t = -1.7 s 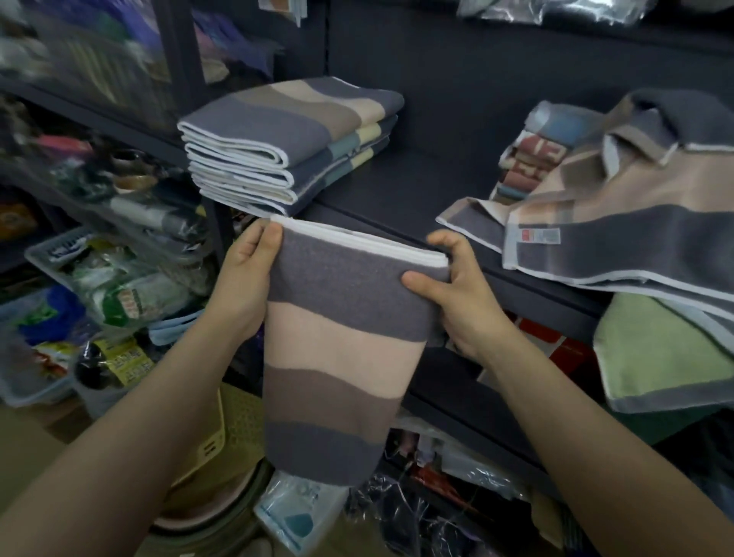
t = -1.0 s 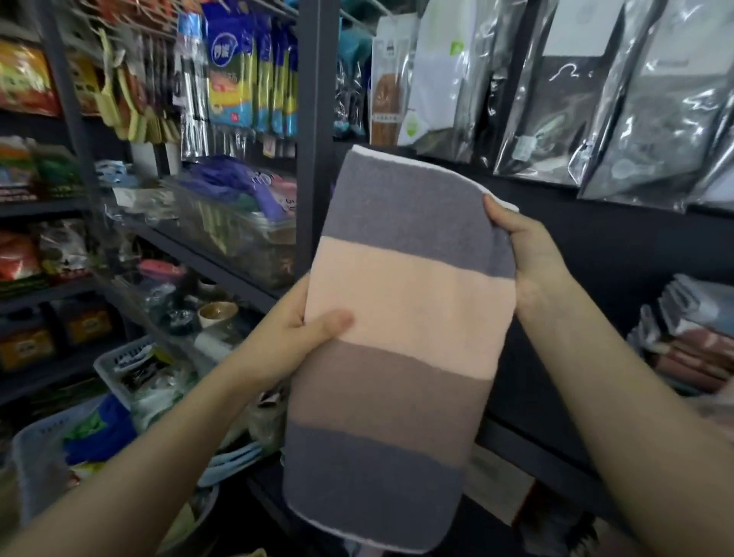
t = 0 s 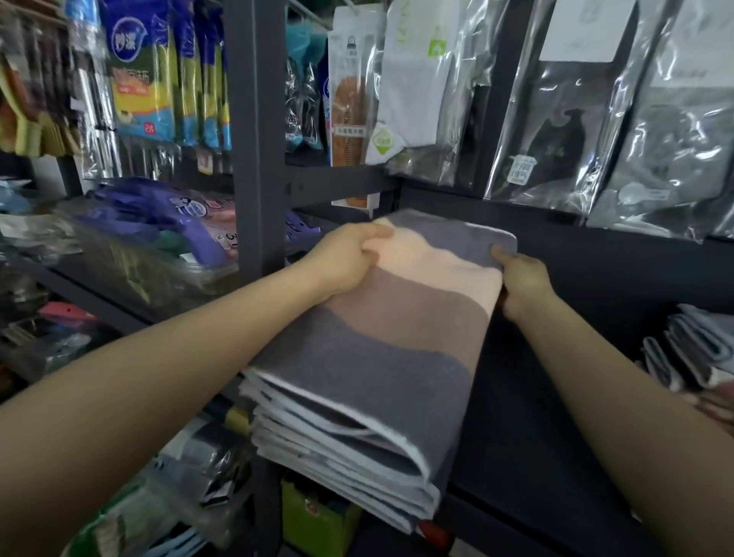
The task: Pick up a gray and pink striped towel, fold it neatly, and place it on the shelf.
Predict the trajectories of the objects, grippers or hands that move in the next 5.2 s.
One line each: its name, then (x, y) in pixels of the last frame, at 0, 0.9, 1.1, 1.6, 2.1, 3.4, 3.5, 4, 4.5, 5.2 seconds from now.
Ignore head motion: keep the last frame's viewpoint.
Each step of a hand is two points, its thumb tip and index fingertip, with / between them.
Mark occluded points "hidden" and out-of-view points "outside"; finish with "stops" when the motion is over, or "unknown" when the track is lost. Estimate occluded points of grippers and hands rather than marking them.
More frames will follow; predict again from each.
gray and pink striped towel: (396, 316) (388, 312) (398, 311) (390, 310) (385, 307) (402, 308) (401, 308) (388, 301) (395, 313) (403, 322)
left hand: (373, 246)/(389, 221) (403, 419)/(396, 359) (397, 338)/(392, 318) (389, 431)/(387, 374) (282, 358)/(256, 348) (352, 360)/(349, 337) (371, 375)/(371, 368) (414, 395)/(409, 391) (341, 386)/(341, 361) (403, 387)/(413, 330)
right hand: (487, 250)/(481, 255) (438, 389)/(448, 393) (421, 461)/(422, 403) (409, 437)/(433, 395) (419, 378)/(434, 396) (452, 390)/(451, 383) (455, 374)/(458, 375) (429, 426)/(430, 352) (442, 420)/(428, 386) (462, 282)/(465, 295)

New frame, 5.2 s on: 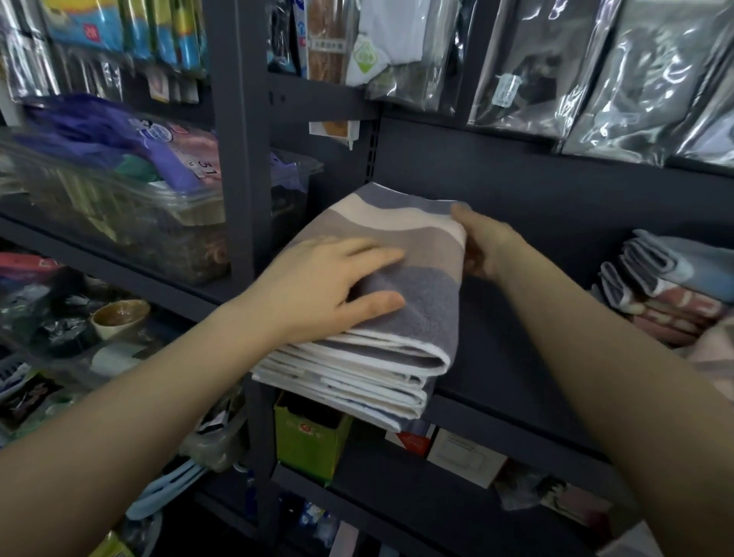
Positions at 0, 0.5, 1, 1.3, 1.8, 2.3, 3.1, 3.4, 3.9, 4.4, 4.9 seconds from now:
gray and pink striped towel: (384, 258) (395, 257) (377, 246) (357, 231) stops
gray and pink striped towel: (713, 356) (713, 356) (713, 356) (713, 356) outside outside outside outside outside outside outside
left hand: (399, 294)/(403, 250) (433, 276)/(382, 243) (418, 316)/(406, 243) (611, 345)/(589, 295) (697, 423)/(682, 394) outside outside outside outside outside outside
right hand: (444, 211)/(447, 226) (425, 203)/(429, 176) (463, 236)/(478, 237) (602, 307)/(600, 301) outside outside outside outside outside outside outside

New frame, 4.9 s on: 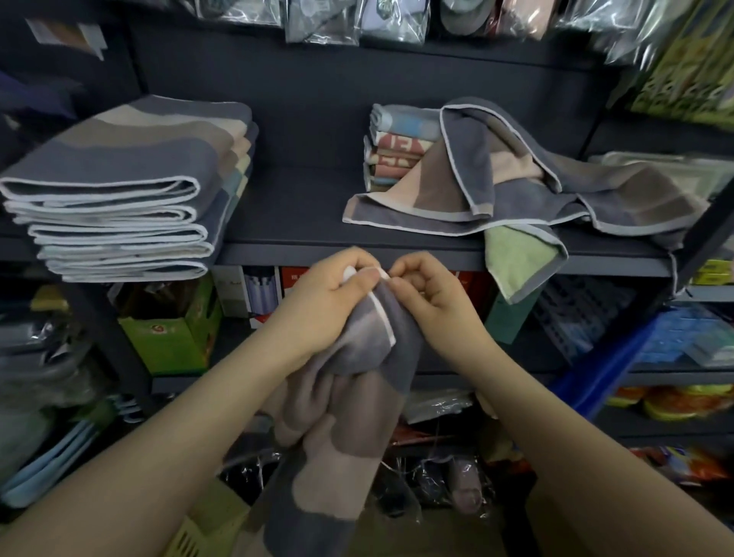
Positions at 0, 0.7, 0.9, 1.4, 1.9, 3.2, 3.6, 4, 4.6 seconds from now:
gray and pink striped towel: (338, 413) (459, 368) (452, 380) (462, 370) (441, 358) (500, 357) (505, 361) (468, 353) (440, 388)
left hand: (379, 265)/(385, 286) (430, 284)/(411, 271) (453, 328)/(437, 308) (418, 293)/(425, 300) (400, 291)/(381, 275) (442, 297)/(459, 297) (455, 303)/(460, 310) (405, 285)/(419, 283) (421, 382)/(381, 353)
right hand: (385, 279)/(386, 282) (424, 306)/(418, 315) (425, 309)/(418, 319) (431, 348)/(431, 357) (455, 336)/(450, 347) (451, 305)/(455, 316) (445, 310)/(455, 315) (442, 356)/(448, 357) (437, 319)/(435, 323)

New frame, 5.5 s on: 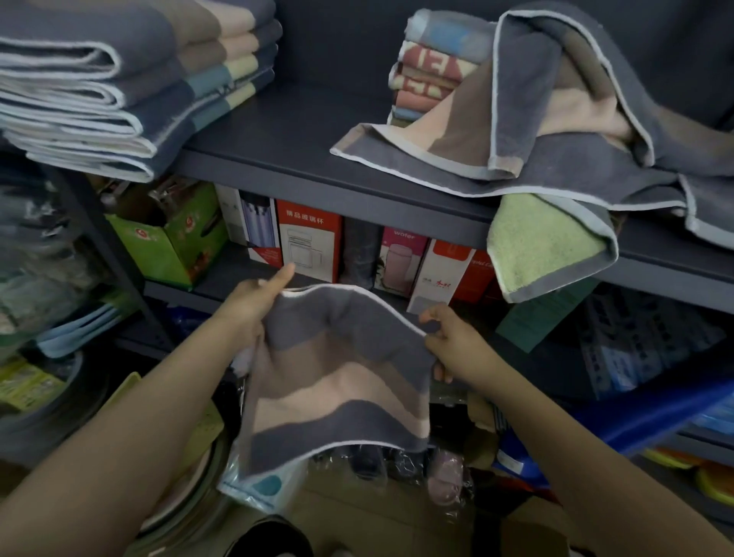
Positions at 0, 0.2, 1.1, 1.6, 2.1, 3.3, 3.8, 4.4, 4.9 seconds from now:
gray and pink striped towel: (338, 373) (344, 393) (350, 407) (372, 361) (294, 347) (185, 127) (186, 41) (202, 64) (153, 12)
left hand: (294, 264)/(284, 284) (322, 261)/(336, 272) (380, 294)/(388, 287) (380, 287)/(401, 281) (269, 229)/(283, 226) outside outside outside outside
right hand: (427, 337)/(417, 327) (392, 316)/(377, 323) (394, 313)/(378, 297) (388, 279)/(399, 277) (346, 305)/(361, 309) outside outside outside outside

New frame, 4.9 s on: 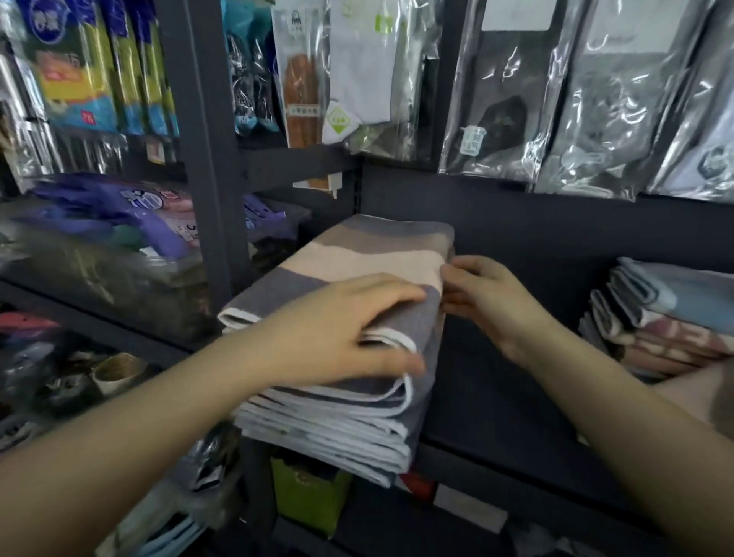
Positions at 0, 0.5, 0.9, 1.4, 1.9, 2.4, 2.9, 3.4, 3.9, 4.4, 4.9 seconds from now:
gray and pink striped towel: (361, 270) (358, 275) (349, 273) (361, 287) stops
gray and pink striped towel: (700, 396) (700, 396) (700, 396) (700, 396) outside outside outside outside outside outside outside
left hand: (425, 361)/(433, 291) (376, 317)/(370, 320) (339, 332)/(350, 290) (437, 387)/(418, 340) outside outside outside outside outside (534, 540)/outside outside
right hand: (435, 268)/(430, 273) (391, 404)/(383, 409) (366, 326)/(368, 290) (500, 398)/(496, 357) outside outside outside outside outside outside outside

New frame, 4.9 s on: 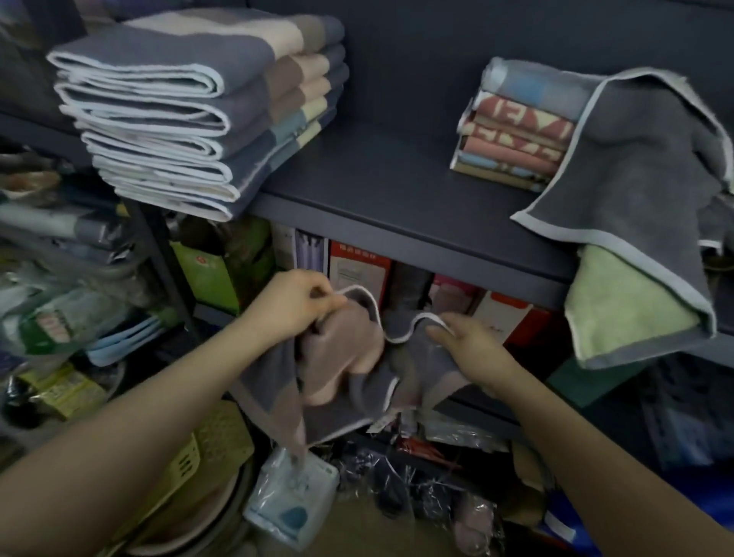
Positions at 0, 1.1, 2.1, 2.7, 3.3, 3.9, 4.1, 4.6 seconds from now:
gray and pink striped towel: (344, 362) (429, 421) (419, 410) (428, 425) (430, 424) (368, 426) (359, 425) (344, 378)
left hand: (346, 297)/(329, 310) (445, 362)/(433, 349) (403, 310)/(407, 302) (399, 302)/(413, 301) (407, 314)/(427, 313) (384, 338)/(365, 331) (376, 358)/(346, 365) (278, 270)/(291, 276)
right hand: (426, 325)/(429, 341) (426, 349)/(410, 332) (417, 328)/(421, 336) (419, 313)/(418, 314) (412, 325)/(421, 334) (382, 342)/(385, 345) (370, 342)/(371, 343) (406, 372)/(418, 390)

